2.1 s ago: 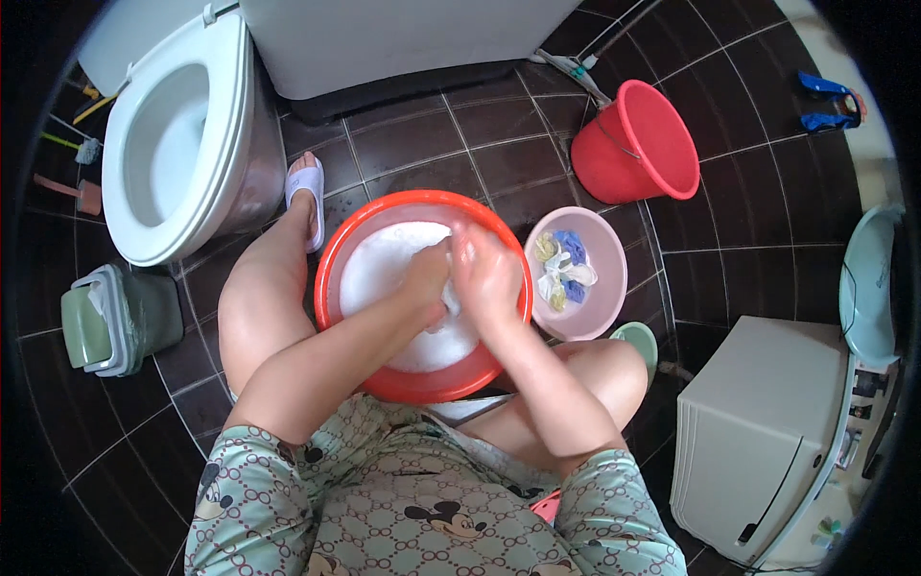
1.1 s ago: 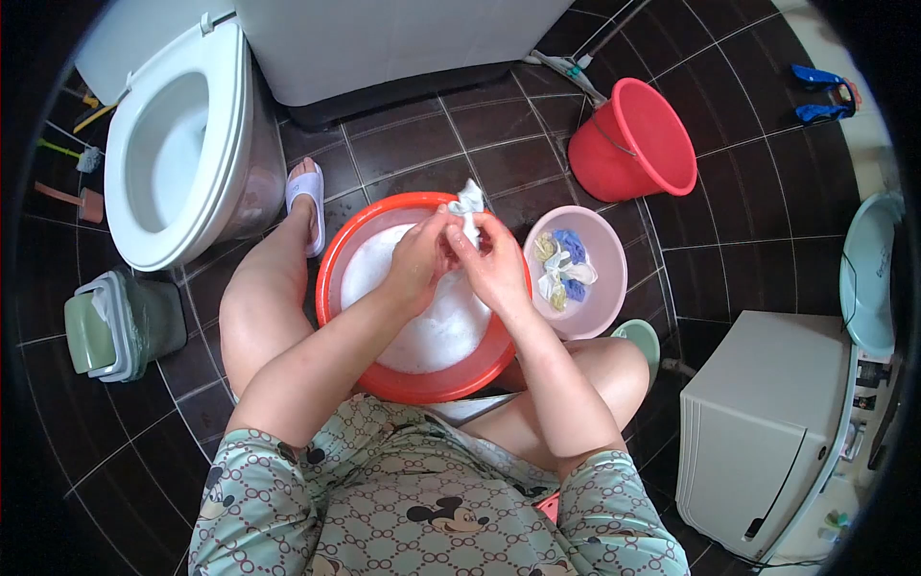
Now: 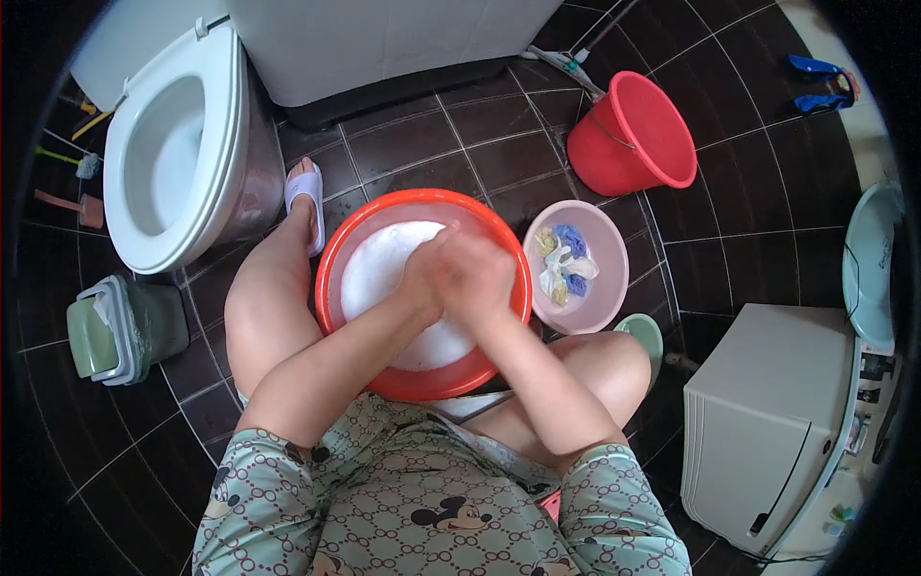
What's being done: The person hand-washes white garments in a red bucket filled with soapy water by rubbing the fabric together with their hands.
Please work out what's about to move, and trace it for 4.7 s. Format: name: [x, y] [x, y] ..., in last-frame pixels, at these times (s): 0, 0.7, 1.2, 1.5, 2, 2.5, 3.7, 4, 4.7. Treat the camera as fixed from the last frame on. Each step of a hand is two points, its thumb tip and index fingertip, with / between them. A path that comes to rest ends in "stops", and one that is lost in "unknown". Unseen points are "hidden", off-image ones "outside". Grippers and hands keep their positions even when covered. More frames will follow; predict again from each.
white garment: [448, 287] [456, 298] [460, 291] [456, 290] [453, 290] [436, 299] [445, 263] [419, 283] [417, 291]
left hand: [452, 223]/[469, 239] [461, 245]/[474, 245] [459, 238]/[474, 244] [453, 231]/[469, 243] [458, 228]/[470, 243] [456, 231]/[468, 244] [416, 214]/[432, 226] [399, 257]/[390, 255] [401, 255]/[387, 261]
right hand: [444, 253]/[449, 250] [451, 234]/[459, 251] [453, 237]/[462, 250] [454, 237]/[461, 252] [462, 233]/[466, 244] [445, 244]/[456, 259] [483, 202]/[463, 225] [432, 245]/[438, 255] [431, 248]/[434, 257]

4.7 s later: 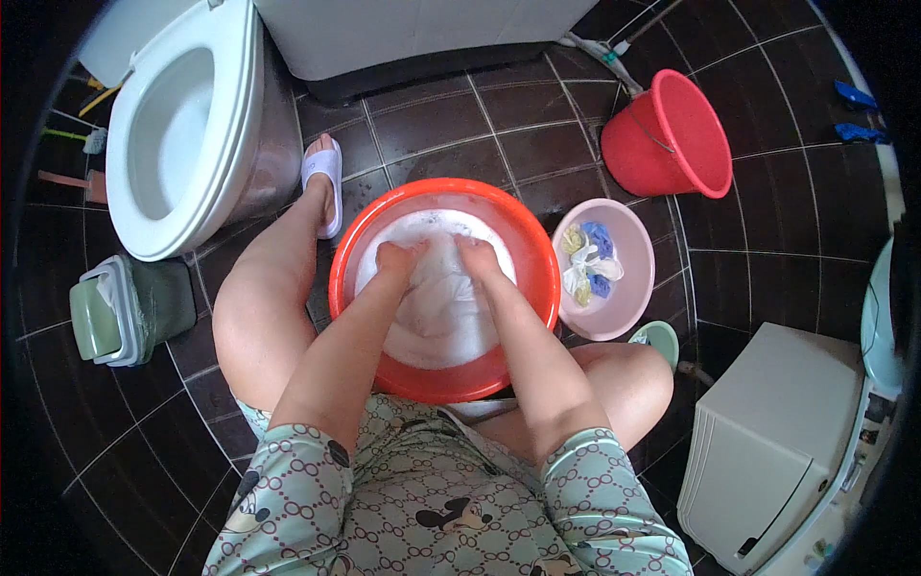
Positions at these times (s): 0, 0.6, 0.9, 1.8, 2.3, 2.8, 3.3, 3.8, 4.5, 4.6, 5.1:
white garment: [439, 282] [467, 281] [473, 306] [494, 279] [505, 269] [497, 274] [486, 303] [469, 308] [486, 277] [493, 278] [498, 260]
left hand: [424, 243]/[410, 248] [484, 241]/[495, 246] [499, 242]/[512, 249] [499, 217]/[520, 237] [499, 233]/[477, 241] [502, 214]/[501, 247] [489, 237]/[502, 244] [491, 236]/[503, 250] [504, 211]/[494, 241] [510, 239]/[486, 251] [484, 199]/[495, 218]
right hand: [457, 238]/[459, 247] [461, 257]/[471, 269] [482, 249]/[492, 265] [520, 209]/[514, 225] [553, 223]/[543, 237] [517, 230]/[519, 240] [481, 241]/[489, 246] [478, 243]/[493, 262] [506, 260]/[512, 256] [521, 258]/[525, 255] [519, 232]/[529, 240]

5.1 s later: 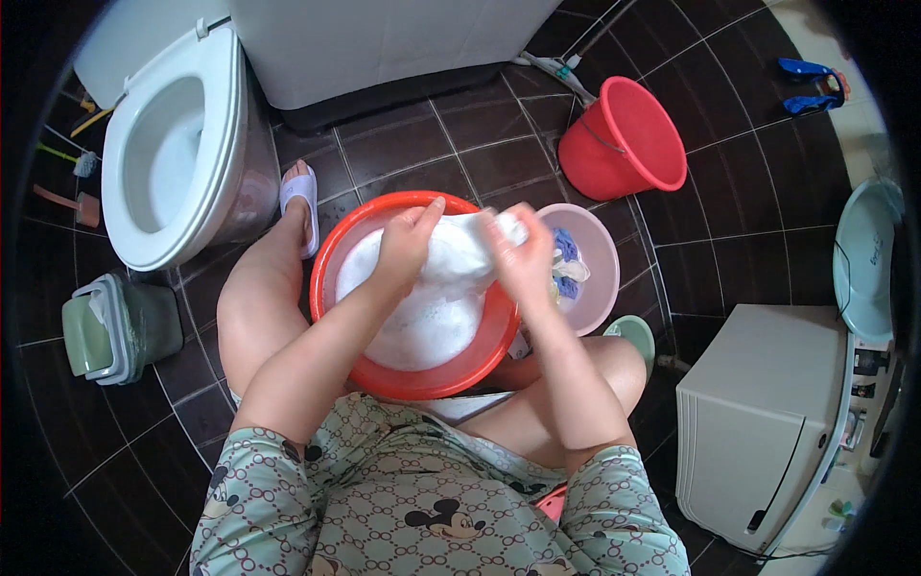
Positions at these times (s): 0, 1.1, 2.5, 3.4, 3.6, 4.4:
white garment: [459, 256] [449, 293] [459, 287] [466, 274] [456, 262] [402, 303]
left hand: [443, 204]/[455, 221] [457, 234]/[472, 240] [450, 225]/[469, 240] [454, 228]/[476, 242] [434, 209]/[447, 222] [370, 272]/[362, 270]
right hand: [474, 227]/[485, 234] [450, 235]/[459, 248] [445, 240]/[454, 252] [481, 210]/[481, 231] [498, 200]/[488, 225] [420, 273]/[431, 275]

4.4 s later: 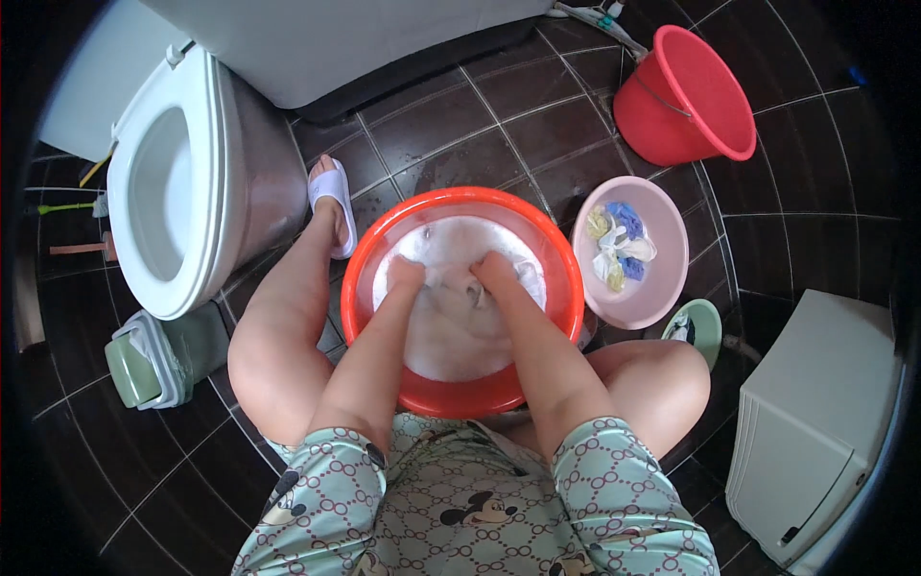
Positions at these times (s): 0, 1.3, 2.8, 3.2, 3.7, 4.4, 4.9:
white garment: [453, 295] [482, 315] [495, 325] [504, 298] [499, 281] [459, 298] [488, 337]
left hand: [416, 266]/[408, 263] [500, 258]/[514, 260] [497, 256]/[519, 260] [491, 243]/[519, 258] [466, 225]/[486, 235] [493, 265]/[506, 267] [503, 264]/[515, 267]
right hand: [470, 263]/[483, 262] [480, 265]/[494, 277] [488, 267]/[497, 273] [517, 224]/[519, 245] [537, 229]/[537, 249] [448, 289]/[474, 305] [475, 270]/[493, 290]

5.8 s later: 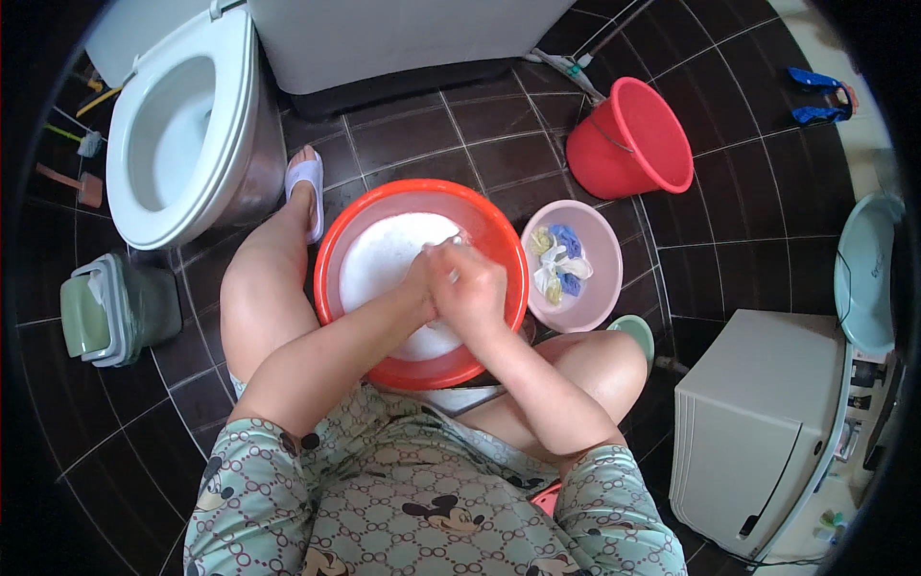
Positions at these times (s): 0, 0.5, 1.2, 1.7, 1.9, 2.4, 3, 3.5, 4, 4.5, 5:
white garment: [440, 285] [468, 289] [462, 265] [421, 269] [414, 291] [411, 288] [437, 265] [452, 301] [476, 277] [459, 244] [461, 237]
left hand: [461, 250]/[474, 254] [477, 251]/[488, 256] [453, 224]/[473, 233] [405, 228]/[395, 228] [393, 254]/[382, 254] [394, 256]/[390, 259] [450, 236]/[467, 243] [467, 248]/[480, 252] [472, 237]/[491, 245] [427, 192]/[435, 194] [464, 220]/[467, 200]
right hand: [444, 243]/[455, 256] [472, 227]/[481, 249] [510, 200]/[517, 231] [441, 238]/[447, 229] [429, 267]/[440, 260] [433, 251]/[441, 253] [435, 247]/[444, 259] [459, 233]/[464, 251] [487, 223]/[490, 242] [528, 228]/[527, 227] [486, 230]/[484, 212]

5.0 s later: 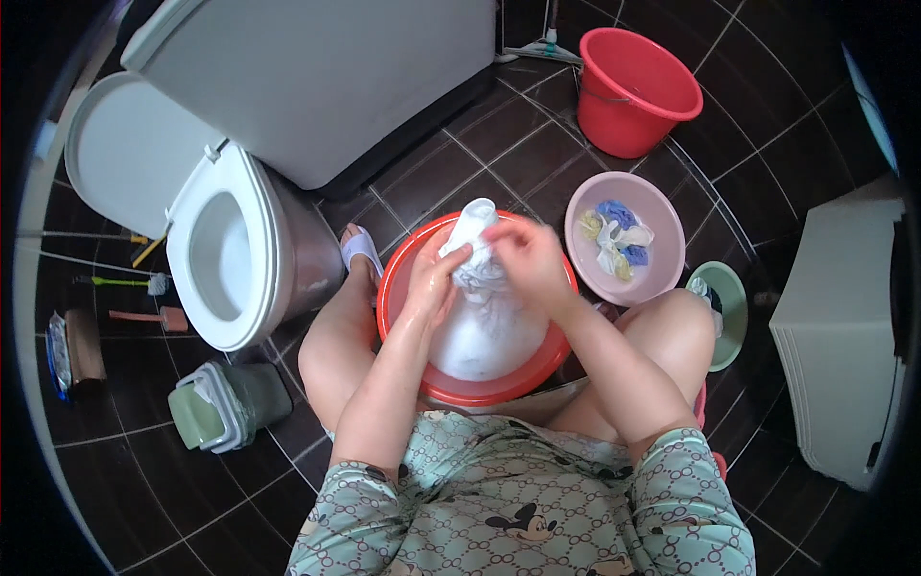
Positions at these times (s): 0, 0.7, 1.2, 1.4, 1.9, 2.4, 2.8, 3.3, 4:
white garment: [476, 258] [474, 275] [491, 313] [486, 298] [482, 314] [485, 306] [484, 302] [491, 319] [485, 313]
left hand: [469, 243]/[470, 223] [451, 228]/[459, 247] [458, 251]/[480, 256] [458, 258]/[478, 254] [453, 255]/[479, 255] [464, 251]/[484, 252] [453, 240]/[466, 256] [458, 263]/[485, 263] [464, 260]/[490, 262]
right hand: [496, 242]/[489, 227] [470, 253]/[484, 257] [465, 266]/[469, 268] [450, 277]/[459, 283] [459, 277]/[467, 278] [474, 254]/[483, 263] [471, 249]/[478, 267] [463, 267]/[478, 274] [460, 263]/[474, 278]

